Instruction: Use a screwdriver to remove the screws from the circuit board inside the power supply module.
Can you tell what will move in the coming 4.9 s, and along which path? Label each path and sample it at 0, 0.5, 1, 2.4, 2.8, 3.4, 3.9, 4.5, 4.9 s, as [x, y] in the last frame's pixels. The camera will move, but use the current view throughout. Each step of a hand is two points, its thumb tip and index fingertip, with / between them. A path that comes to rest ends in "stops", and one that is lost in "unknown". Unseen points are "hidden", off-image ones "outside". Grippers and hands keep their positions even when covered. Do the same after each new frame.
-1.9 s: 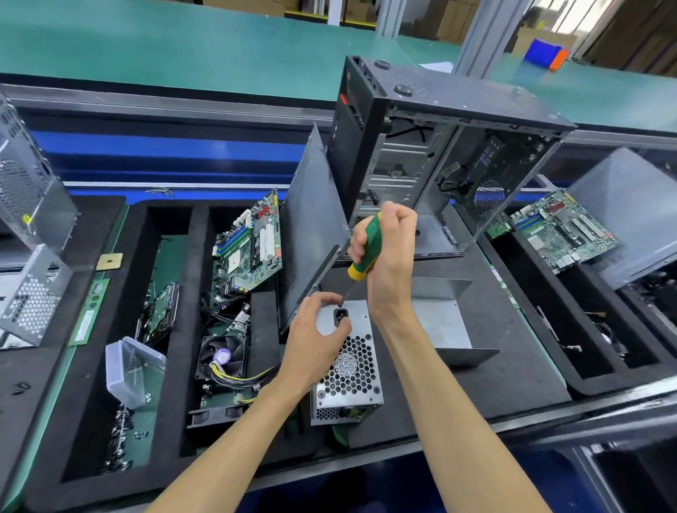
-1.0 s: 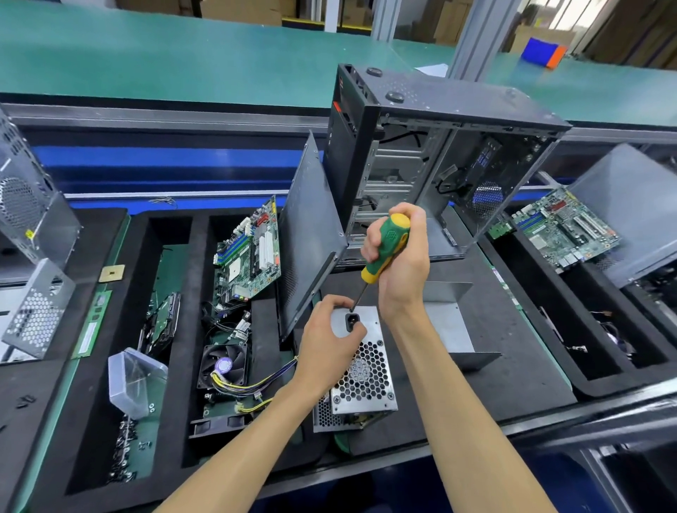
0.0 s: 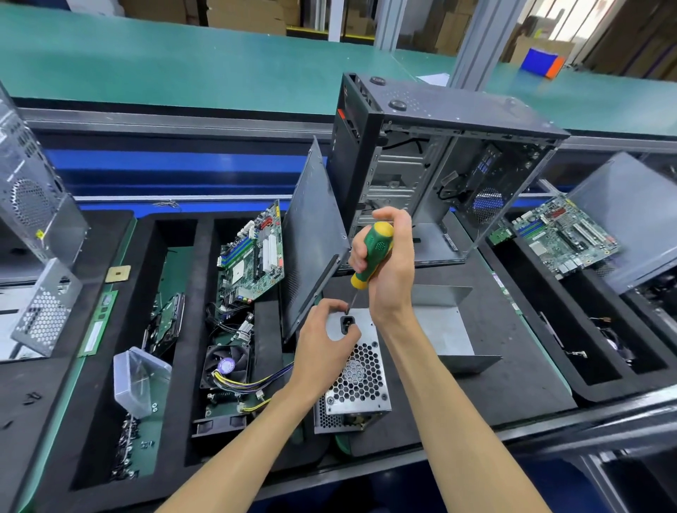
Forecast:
green and yellow screwdriver: [364, 274] [353, 278] [362, 272] [354, 271] [349, 274] [357, 273] [356, 277] [352, 269] [357, 270]
right hand: [386, 215]/[371, 222] [369, 219]/[358, 229] [388, 211]/[363, 223] [378, 215]/[350, 222] [363, 219]/[344, 227] [374, 218]/[352, 228] [363, 221]/[365, 231] [358, 214]/[355, 223] [376, 210]/[372, 221]

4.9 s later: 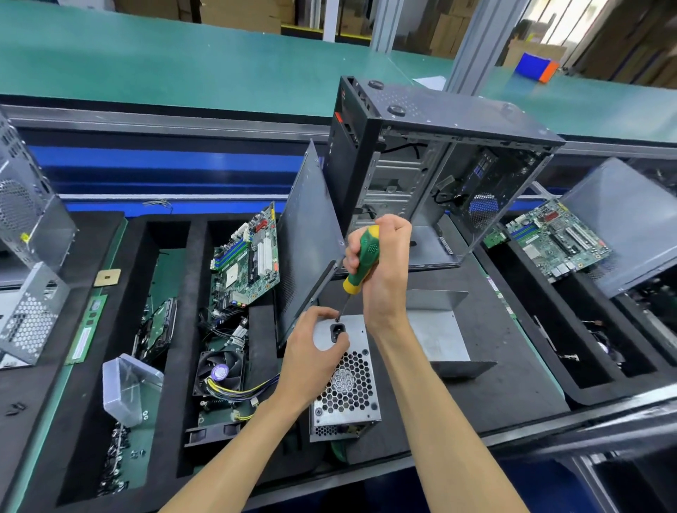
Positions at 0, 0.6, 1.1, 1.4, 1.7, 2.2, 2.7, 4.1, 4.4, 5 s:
green and yellow screwdriver: [355, 278] [350, 280] [351, 278] [354, 278] [354, 281] [358, 281] [357, 285] [356, 287] [382, 280] [390, 302]
left hand: [345, 332]/[341, 315] [344, 334]/[340, 315] [344, 332]/[338, 315] [344, 332]/[339, 315] [343, 334]/[339, 315] [343, 334]/[339, 315] [343, 334]/[339, 316] [334, 326]/[343, 313] [336, 318]/[347, 316] [322, 297]/[321, 300]
right hand: [375, 217]/[370, 228] [359, 224]/[350, 229] [360, 223]/[366, 230] [381, 221]/[362, 218] [365, 225]/[361, 228] [379, 227]/[369, 233] [378, 224]/[377, 234] [384, 228]/[359, 240] [428, 219]/[400, 236] [434, 237]/[401, 263]

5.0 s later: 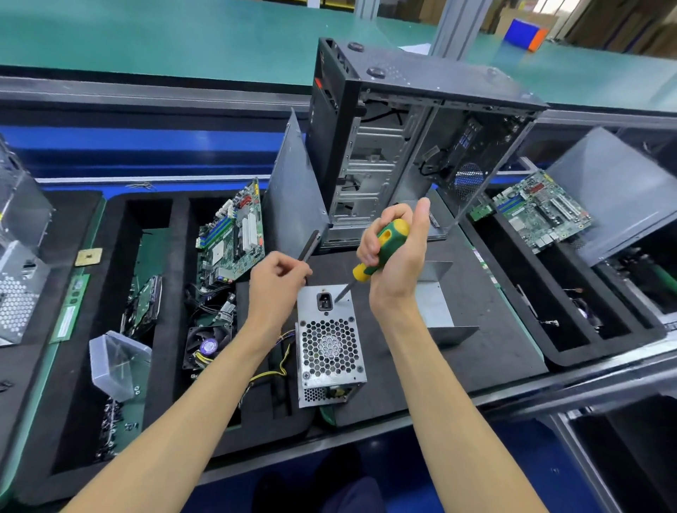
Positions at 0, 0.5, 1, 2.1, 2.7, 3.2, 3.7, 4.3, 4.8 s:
green and yellow screwdriver: [370, 267] [373, 275] [361, 281] [329, 274] [327, 275] [328, 272] [333, 270] [331, 269] [326, 272]
left hand: [306, 268]/[305, 271] [297, 272]/[304, 268] [291, 285]/[284, 304] [300, 289]/[291, 324] [302, 289]/[291, 322] [301, 290]/[296, 330] [299, 288]/[311, 317] [298, 288]/[309, 323] [298, 289]/[307, 321]
right hand: [413, 200]/[380, 227] [402, 212]/[386, 237] [388, 221]/[373, 245] [336, 213]/[321, 229] [338, 212]/[318, 231] [343, 204]/[314, 227] [350, 204]/[323, 209] [347, 205]/[319, 218] [341, 213]/[318, 221]

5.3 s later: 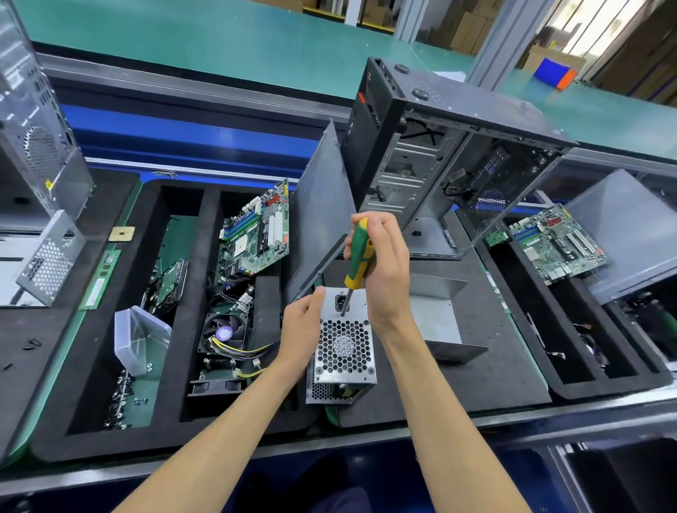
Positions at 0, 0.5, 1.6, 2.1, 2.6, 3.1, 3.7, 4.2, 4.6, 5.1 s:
green and yellow screwdriver: [355, 272] [355, 277] [366, 274] [370, 276] [367, 275] [362, 273] [367, 272] [372, 270] [384, 276] [387, 276]
left hand: [322, 287]/[310, 320] [322, 288]/[306, 317] [322, 287]/[308, 323] [322, 287]/[310, 316] [339, 322]/[345, 311] [343, 311]/[341, 311] [346, 320]/[345, 307] [346, 325]/[345, 309] [342, 317]/[348, 312] [349, 320]/[346, 316]
right hand: [371, 220]/[352, 225] [355, 227]/[359, 234] [390, 221]/[367, 217] [382, 225]/[383, 232] [391, 223]/[380, 233] [379, 221]/[364, 225] [397, 218]/[371, 212] [409, 218]/[379, 216] [424, 229]/[401, 236] [429, 228]/[408, 234]

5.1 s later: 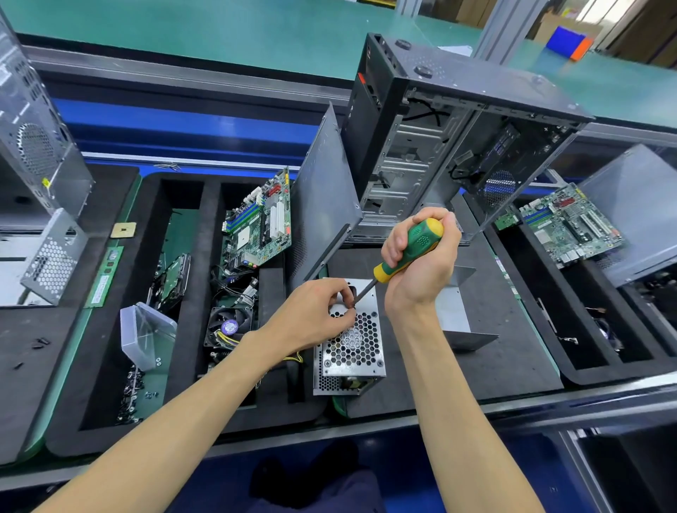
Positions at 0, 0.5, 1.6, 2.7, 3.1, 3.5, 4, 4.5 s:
green and yellow screwdriver: [390, 268] [403, 254] [358, 276] [337, 275] [334, 279] [337, 276] [333, 276] [330, 279]
left hand: [353, 312]/[351, 308] [332, 283]/[322, 296] [322, 299]/[318, 306] [319, 300]/[314, 312] [318, 300]/[316, 313] [325, 299]/[319, 314] [319, 302]/[317, 315] [320, 299]/[317, 315]
right hand: [434, 216]/[412, 223] [454, 206]/[435, 213] [392, 220]/[367, 239] [342, 212]/[341, 229] [339, 214]/[332, 232] [360, 211]/[330, 228] [345, 219]/[323, 220] [325, 223]/[340, 234]

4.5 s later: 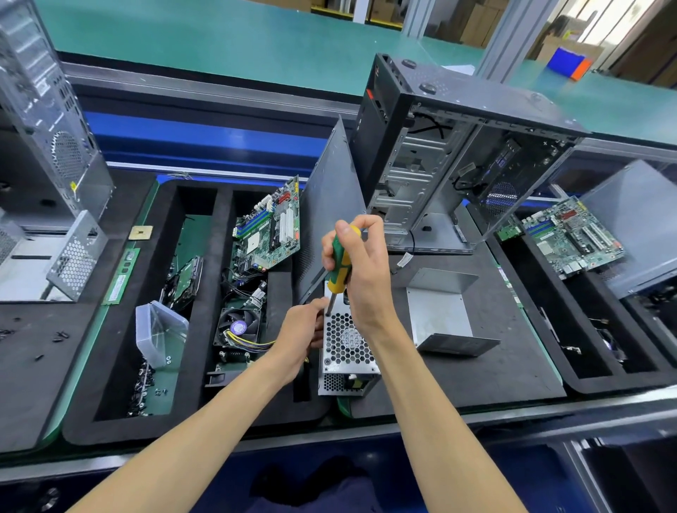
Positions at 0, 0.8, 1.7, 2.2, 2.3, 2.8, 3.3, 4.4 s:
right hand: [335, 224]/[348, 234] [358, 226]/[343, 225] [349, 216]/[349, 228] [357, 225]/[342, 232] [348, 233]/[351, 240] [343, 228]/[334, 240] [364, 224]/[346, 223] [347, 220]/[345, 228]

